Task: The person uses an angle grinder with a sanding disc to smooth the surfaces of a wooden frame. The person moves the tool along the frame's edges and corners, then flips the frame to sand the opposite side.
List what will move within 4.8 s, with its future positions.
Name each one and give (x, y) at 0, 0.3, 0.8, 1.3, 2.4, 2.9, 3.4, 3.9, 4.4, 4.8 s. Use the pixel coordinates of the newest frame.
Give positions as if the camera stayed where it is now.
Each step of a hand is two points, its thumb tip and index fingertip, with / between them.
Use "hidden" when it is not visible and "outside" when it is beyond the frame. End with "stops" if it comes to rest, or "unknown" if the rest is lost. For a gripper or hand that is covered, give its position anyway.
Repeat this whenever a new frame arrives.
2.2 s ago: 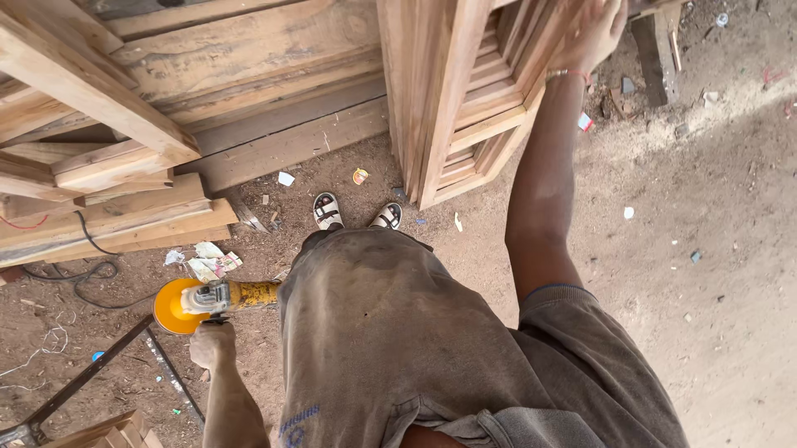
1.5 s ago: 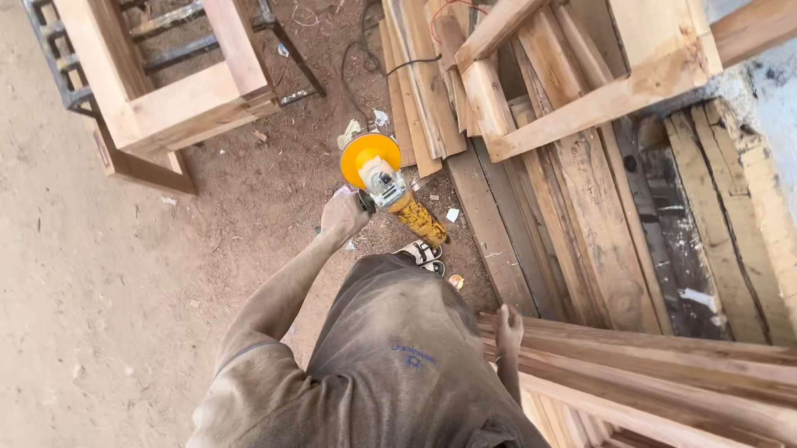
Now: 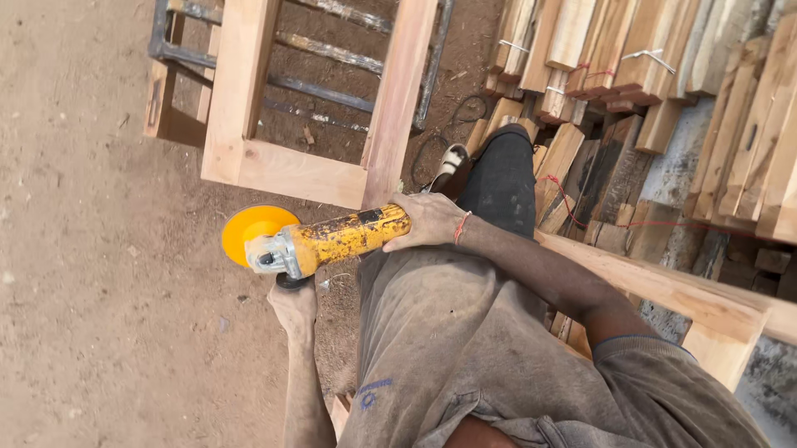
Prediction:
yellow angle grinder with sanding disc: (311, 245) (343, 220) (393, 161) (294, 148) (262, 154) (273, 150) (270, 136) (261, 132) (267, 62) outside
left hand: (310, 271)/(301, 274) (344, 248)/(339, 251) (403, 188)/(396, 195) (305, 178)/(307, 186) (271, 184)/(279, 190) (282, 180)/(291, 188) (279, 169)/(282, 175) (271, 167)/(275, 176) (274, 106)/(273, 112) outside
right hand: (387, 253)/(395, 212) (403, 201)/(404, 173) (419, 144)/(405, 129) (305, 146)/(317, 123) (261, 148)/(283, 129) (278, 143)/(303, 127) (263, 131)/(287, 116) (259, 129)/(283, 115) (257, 52)/(287, 46) outside

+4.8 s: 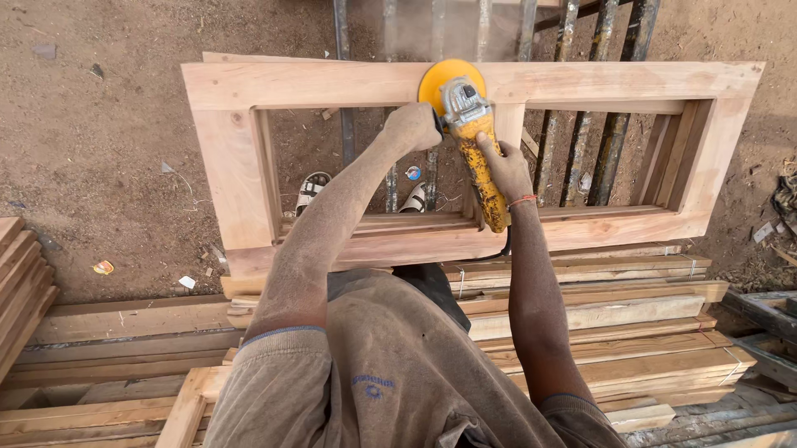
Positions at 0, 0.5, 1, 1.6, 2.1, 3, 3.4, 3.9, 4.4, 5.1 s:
yellow angle grinder with sanding disc: (471, 131) (512, 127) (243, 123) (462, 121) (641, 137) (527, 171) (502, 266) (543, 285) (546, 289) (576, 287)
left hand: (430, 135)/(423, 132) (468, 125)/(463, 121) (226, 141)/(221, 145) (421, 130)/(412, 128) (592, 132)/(584, 127) (486, 177)/(476, 177) (477, 268)/(463, 263) (510, 283)/(499, 279) (514, 287)/(500, 286) (536, 286)/(529, 281)
right hand: (481, 137)/(491, 149) (526, 132)/(522, 145) (248, 136)/(287, 135) (475, 132)/(485, 140) (660, 140)/(637, 156) (542, 182)/(546, 184) (514, 277)/(515, 273) (553, 296)/(549, 293) (555, 303)/(554, 297) (586, 295)/(580, 293)

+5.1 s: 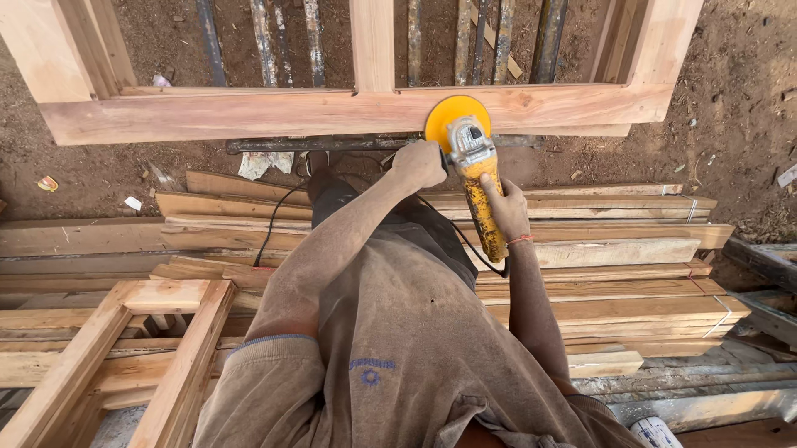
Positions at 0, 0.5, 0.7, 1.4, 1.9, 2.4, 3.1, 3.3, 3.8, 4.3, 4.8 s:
yellow angle grinder with sanding disc: (476, 169) (288, 146) (242, 150) (406, 170) (135, 154) (121, 162) (97, 156) (76, 94) (98, 148) (95, 134) (123, 154)
left hand: (428, 169)/(424, 166) (258, 157)/(250, 162) (221, 160)/(214, 167) (367, 172)/(367, 169) (137, 178)/(137, 180) (122, 182)/(126, 187) (96, 174)/(101, 179) (83, 130)/(83, 136) (102, 174)/(108, 181) (98, 153)/(101, 162) (113, 168)/(111, 175)
right hand: (478, 174)/(485, 182) (289, 157)/(318, 154) (240, 164)/(281, 157) (406, 176)/(417, 171) (116, 176)/(159, 145) (94, 180)/(139, 148) (60, 170)/(104, 136) (53, 118)/(110, 96) (72, 164)/(126, 140) (67, 151)/(113, 121) (92, 171)/(145, 150)

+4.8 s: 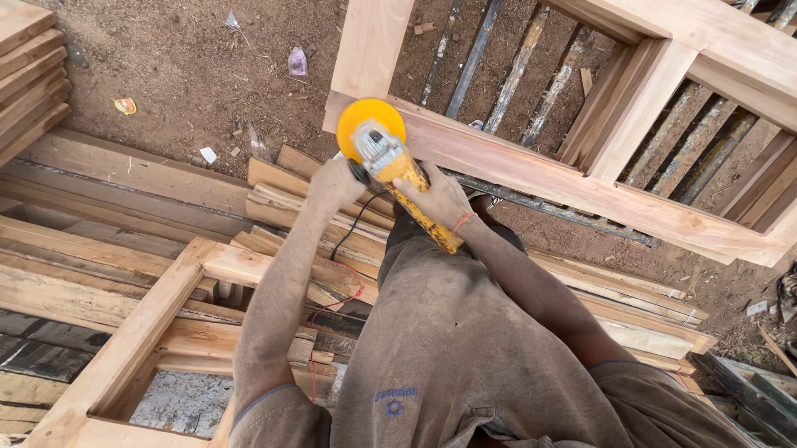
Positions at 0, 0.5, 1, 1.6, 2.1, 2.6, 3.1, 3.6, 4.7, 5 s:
yellow angle grinder with sanding disc: (394, 168) (384, 179) (358, 149) (377, 160) (557, 223) (708, 271) (722, 277) (654, 248) (771, 268) (756, 293)
left hand: (366, 173)/(350, 175) (356, 181)/(346, 182) (331, 159)/(315, 156) (353, 166)/(339, 165) (527, 223)/(507, 218) (681, 260)/(665, 252) (691, 259)/(680, 253) (628, 245)/(609, 235) (757, 263)/(740, 249) (740, 270)/(728, 261)
right hand: (396, 185)/(418, 173) (385, 195)/(406, 182) (358, 168)/(384, 158) (387, 183)/(405, 168) (576, 245)/(580, 243) (729, 289)/(715, 285) (744, 292)/(720, 292) (682, 270)/(667, 258) (792, 289)/(762, 289) (781, 302)/(755, 299)

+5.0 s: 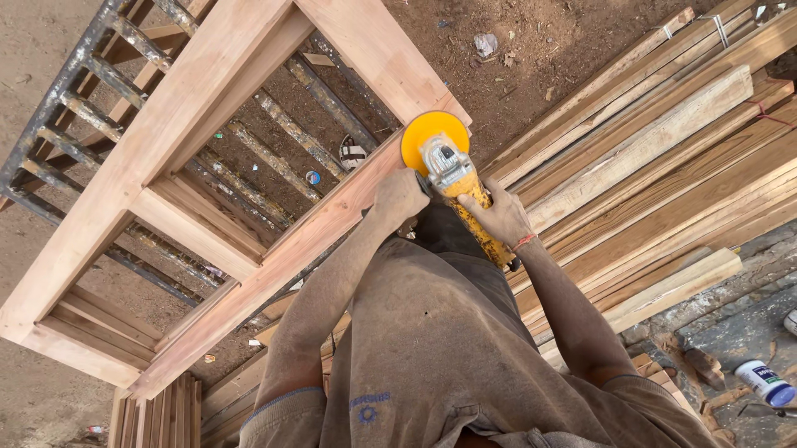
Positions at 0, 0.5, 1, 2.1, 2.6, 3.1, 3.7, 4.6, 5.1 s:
yellow angle grinder with sanding disc: (460, 185) (406, 125) (405, 112) (430, 152) (442, 185) (442, 140) (324, 0) (297, 6) (254, 70)
left hand: (421, 188)/(410, 187) (364, 133)/(355, 133) (367, 111)/(353, 111) (387, 153)/(379, 150) (404, 184)/(396, 181) (399, 144)/(390, 142) (279, 18)/(270, 12) (269, 29)/(252, 32) (230, 99)/(223, 93)
right hand: (457, 196)/(478, 180) (404, 142)/(428, 136) (408, 124)/(427, 125) (432, 168)/(445, 164) (443, 195)/(458, 181) (442, 151)/(457, 143) (309, 5)/(343, 0) (289, 16)/(323, 6) (234, 83)/(265, 73)

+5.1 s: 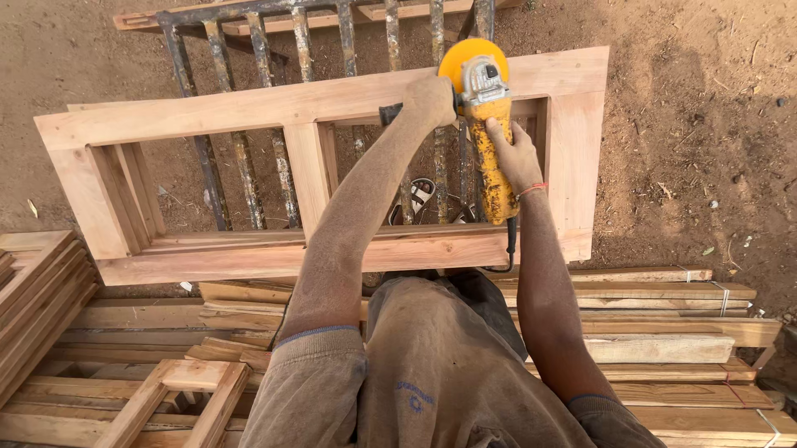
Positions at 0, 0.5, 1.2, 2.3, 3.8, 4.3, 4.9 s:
yellow angle grinder with sanding disc: (488, 116) (304, 129) (458, 130) (298, 157) (548, 183) (570, 226) (564, 159)
left hand: (443, 116)/(437, 107) (279, 146)/(270, 143) (417, 140)/(409, 137) (281, 172)/(275, 176) (507, 168)/(507, 161) (524, 208)/(515, 203) (508, 153)/(502, 149)
right hand: (489, 121)/(495, 124) (298, 142)/(330, 128) (454, 140)/(475, 140) (292, 169)/(325, 157) (554, 185)/(551, 188) (571, 233)/(587, 220) (566, 165)/(584, 152)

